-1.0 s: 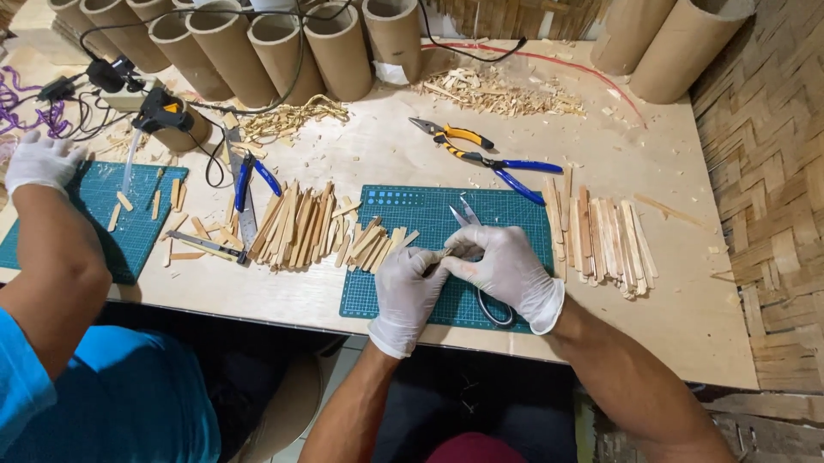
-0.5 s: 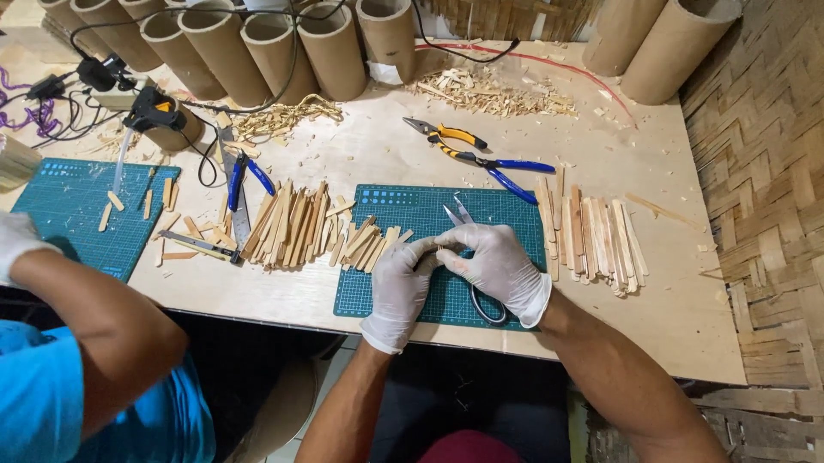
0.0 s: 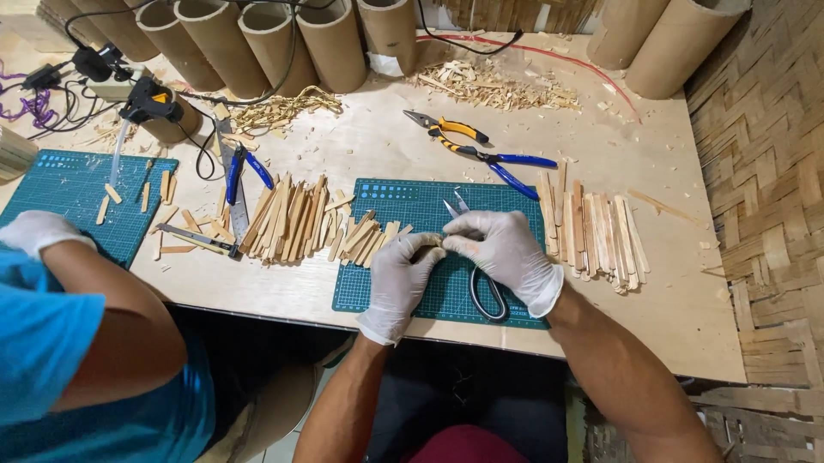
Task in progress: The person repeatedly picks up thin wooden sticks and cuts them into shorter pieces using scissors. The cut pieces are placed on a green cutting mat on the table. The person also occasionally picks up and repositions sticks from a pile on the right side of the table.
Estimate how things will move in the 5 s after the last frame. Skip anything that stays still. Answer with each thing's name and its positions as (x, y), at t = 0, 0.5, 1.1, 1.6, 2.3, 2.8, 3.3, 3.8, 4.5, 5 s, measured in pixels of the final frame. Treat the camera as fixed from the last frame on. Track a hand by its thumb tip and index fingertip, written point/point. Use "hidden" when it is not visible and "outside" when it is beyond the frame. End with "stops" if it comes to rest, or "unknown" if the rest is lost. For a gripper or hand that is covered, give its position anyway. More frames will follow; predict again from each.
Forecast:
short thin wooden stick: (440, 239) (437, 235) (431, 234) (433, 232) (431, 235) stops
left hand: (450, 254)/(443, 245) (441, 249)/(439, 239) (438, 239)/(440, 229) (440, 240)/(437, 236) (438, 240)/(438, 235) (444, 242)/(441, 238) (443, 258)/(436, 244) (437, 254)/(415, 222) (434, 243)/(425, 237) (437, 244)/(428, 252)
right hand: (447, 241)/(442, 231) (440, 249)/(438, 225) (434, 236)/(437, 228) (431, 235)/(437, 225) (431, 235)/(429, 225) (433, 238)/(431, 228) (428, 235)/(432, 226) (431, 225)/(434, 217) (428, 238)/(427, 231) (432, 243)/(430, 233)

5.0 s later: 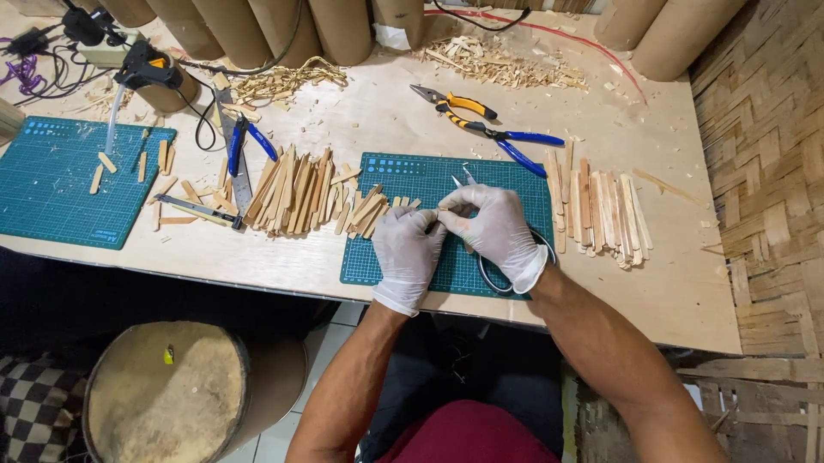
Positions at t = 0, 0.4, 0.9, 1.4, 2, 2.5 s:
short thin wooden stick: (436, 213) (436, 214) (437, 217) (440, 219) (408, 218) hidden
pale flat wooden stick: (469, 246) (469, 246) (469, 246) (469, 246) (463, 238) (430, 226)
left hand: (445, 220)/(437, 228) (447, 219)/(436, 227) (445, 221)/(437, 221) (449, 228)/(450, 217) (392, 216)/(403, 210) (403, 222)/(410, 209)
right hand: (442, 217)/(440, 207) (443, 219)/(442, 210) (442, 220)/(444, 218) (453, 224)/(448, 214) (465, 257)/(457, 224) (455, 208)/(454, 191)

